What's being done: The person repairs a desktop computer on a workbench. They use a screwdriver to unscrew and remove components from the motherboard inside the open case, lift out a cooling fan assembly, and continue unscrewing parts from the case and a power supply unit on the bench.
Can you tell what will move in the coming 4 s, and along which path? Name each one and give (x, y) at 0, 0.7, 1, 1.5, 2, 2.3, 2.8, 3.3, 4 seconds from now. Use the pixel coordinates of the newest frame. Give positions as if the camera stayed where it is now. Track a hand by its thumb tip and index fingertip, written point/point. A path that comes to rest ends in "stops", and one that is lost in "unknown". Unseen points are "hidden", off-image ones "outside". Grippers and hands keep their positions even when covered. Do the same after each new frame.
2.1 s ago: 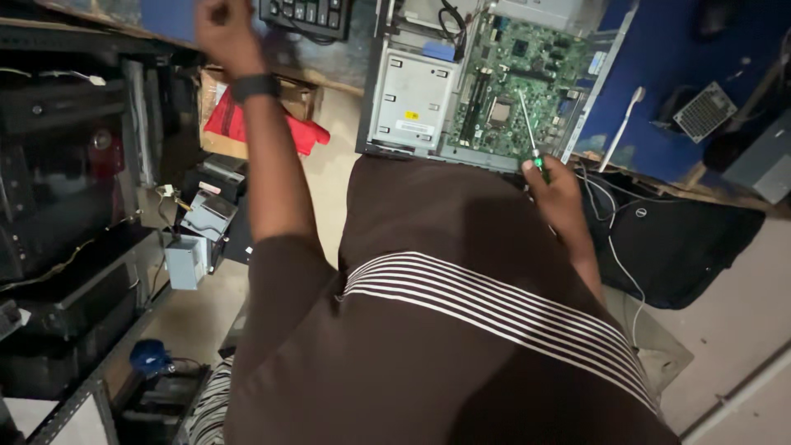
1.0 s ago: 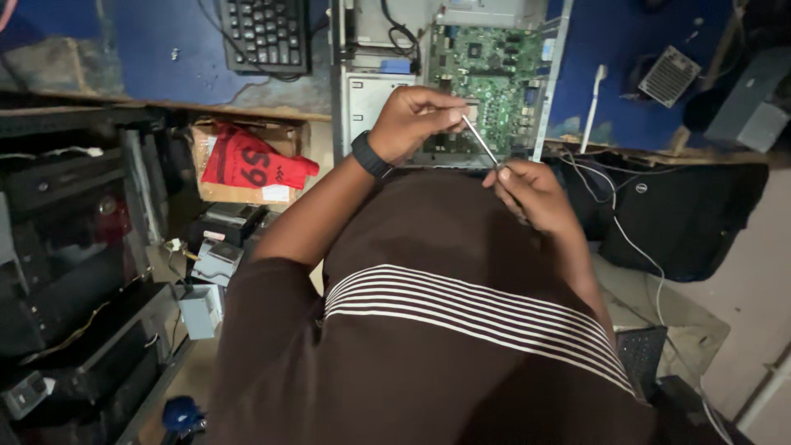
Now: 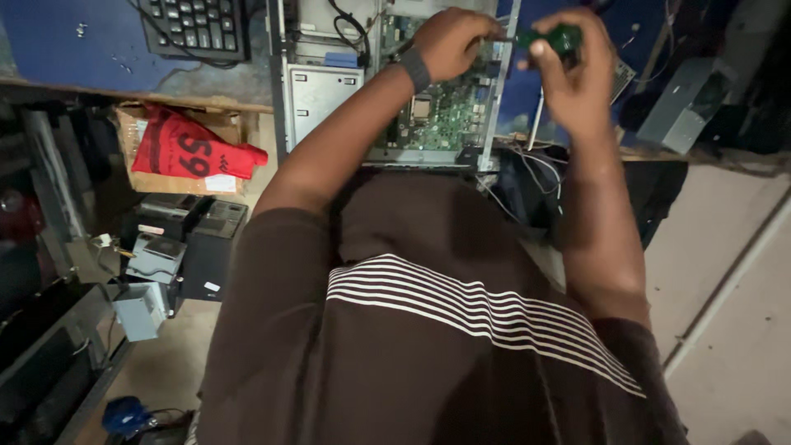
green-handled screwdriver: (541, 41) (522, 9) (521, 11) (525, 16) (521, 13) (519, 10) (526, 13) (530, 9) (531, 5)
left hand: (479, 40)/(499, 34) (490, 42)/(514, 35) (489, 44)/(510, 36) (501, 41)/(512, 22) (530, 21)/(536, 5) (534, 28)/(539, 7) (544, 25)/(545, 2) (548, 24)/outside (546, 17)/outside
right hand: (536, 46)/(548, 33) (512, 15)/outside (512, 16)/(519, 2) (508, 22)/(529, 7) (532, 12)/(541, 0) (526, 0)/(559, 4) outside/(565, 5) outside (545, 12)/(544, 2)

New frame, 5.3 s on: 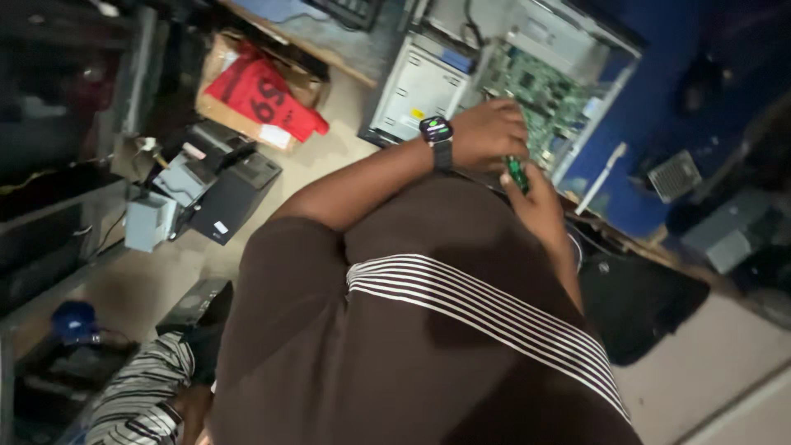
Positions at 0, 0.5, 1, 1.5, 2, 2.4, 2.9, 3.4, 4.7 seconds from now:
green-handled screwdriver: (515, 167) (532, 159) (524, 182) (520, 183) (502, 195) (501, 202) (498, 216) (539, 231) (563, 227)
small screw: hidden hidden hidden hidden hidden (485, 143) (479, 169) (489, 186) hidden
right hand: (512, 179)/(517, 171) (526, 171)/(523, 181) (518, 195)/(515, 206) (513, 198)/(510, 206) (504, 211)/(498, 209) (502, 216)/(496, 214) (501, 227)/(492, 229) (567, 263)/(565, 258) (558, 236)/(570, 224)

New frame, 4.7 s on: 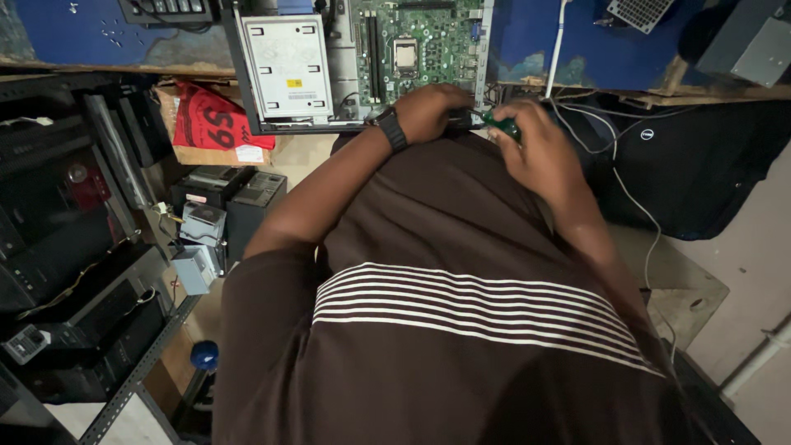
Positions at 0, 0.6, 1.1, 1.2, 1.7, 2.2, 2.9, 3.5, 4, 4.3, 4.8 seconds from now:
green-handled screwdriver: (494, 121) (488, 118) (486, 121) (486, 120) (484, 119) (481, 121) (474, 117) (469, 114) (472, 112) (481, 106) (478, 114)
left hand: (443, 111)/(472, 102) (403, 111)/(420, 98) (405, 107)/(421, 98) (405, 106)/(420, 97) (406, 106)/(418, 98) (406, 105)/(421, 97) (442, 120)/(454, 101) (477, 118)/(489, 95) (475, 121)/(492, 104) (475, 119)/(493, 95) (475, 120)/(493, 101)
right hand: (494, 135)/(501, 115) (486, 128)/(492, 109) (480, 132)/(486, 115) (479, 131)/(485, 114) (477, 131)/(484, 113) (475, 132)/(482, 114) (463, 119)/(493, 115) (475, 129)/(481, 110) (471, 127)/(484, 114) (474, 133)/(479, 115) (473, 131)/(487, 113)

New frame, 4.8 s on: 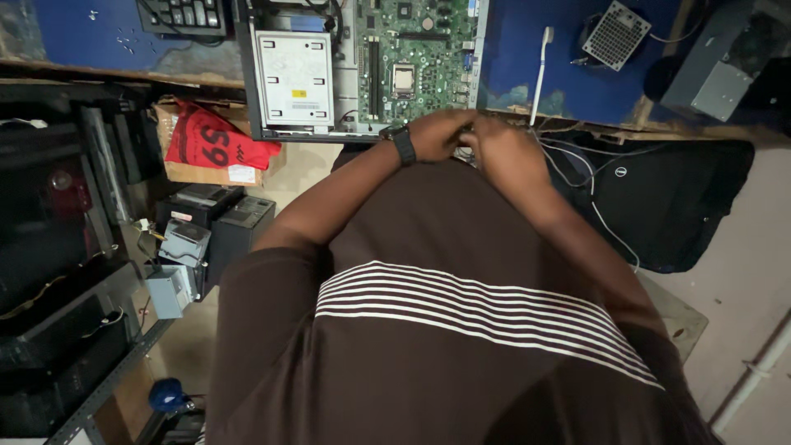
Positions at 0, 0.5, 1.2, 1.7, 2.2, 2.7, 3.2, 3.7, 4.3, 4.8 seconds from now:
green-handled screwdriver: (467, 129) (446, 130) (414, 131) (420, 127) (434, 140) (401, 129) (381, 130) (385, 133) (413, 118) (401, 120)
small screw: hidden hidden hidden hidden hidden hidden (320, 76) (331, 82) (363, 103) hidden
left hand: (464, 137)/(481, 120) (458, 127)/(468, 116) (395, 123)/(393, 112) unknown
right hand: (464, 140)/(477, 125) (473, 139)/(466, 110) (419, 144)/(424, 118) (416, 142)/(425, 140) (431, 154)/(436, 157) (400, 146)/(400, 135) (383, 146)/(380, 134) (389, 143)/(379, 142) (439, 127)/(446, 114) (405, 125)/(413, 110)

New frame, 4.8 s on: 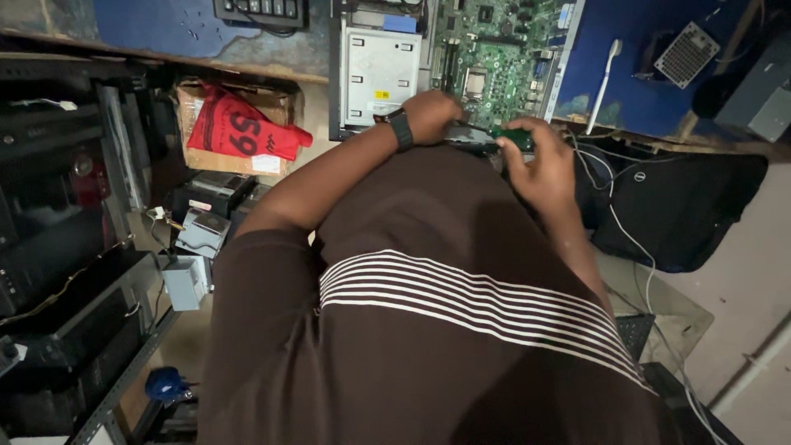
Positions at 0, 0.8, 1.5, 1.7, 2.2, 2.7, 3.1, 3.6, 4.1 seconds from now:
green-handled screwdriver: (499, 133) (487, 130) (481, 131) (475, 134) (477, 132) (482, 118) (475, 132) (489, 133) (488, 139)
left hand: (449, 125)/(463, 123) (445, 118)/(461, 112) (445, 117)/(460, 113) (451, 125)/(463, 118) (465, 138)/(476, 128) (483, 135)/(489, 117) (481, 146)/(493, 119) (479, 137)/(494, 114) (479, 143)/(492, 121)
right hand: (502, 139)/(514, 124) (483, 134)/(493, 119) (475, 137)/(483, 120) (469, 141)/(478, 121) (461, 134)/(483, 125) (477, 122)/(495, 121) (482, 131)/(494, 124) (483, 145)/(496, 129) (485, 148)/(500, 140)

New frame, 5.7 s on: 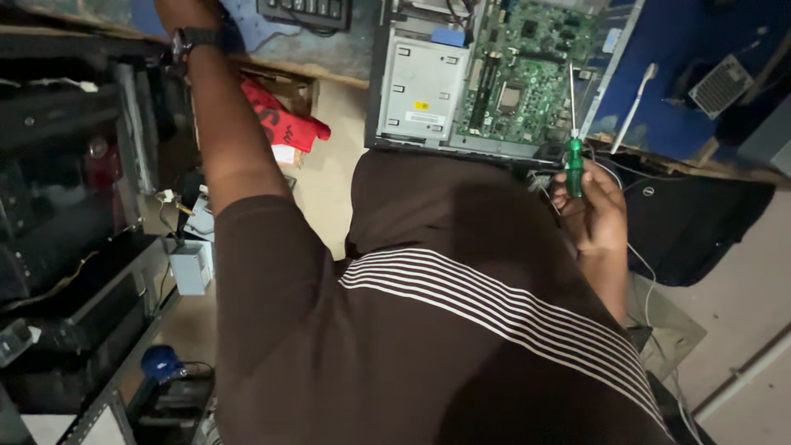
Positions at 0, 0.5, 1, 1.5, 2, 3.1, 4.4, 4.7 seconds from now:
green-handled screwdriver: (575, 141) (534, 146) (517, 142) (523, 149) (524, 154) (574, 52) (548, 43) (539, 30)
right hand: (589, 174)/(576, 159) (539, 163)/(540, 155) (525, 162)/(526, 154) (531, 162)/(528, 159) (536, 163)/(527, 168) (562, 57)/(576, 38) (529, 50)/(552, 31) (525, 31)/(562, 33)

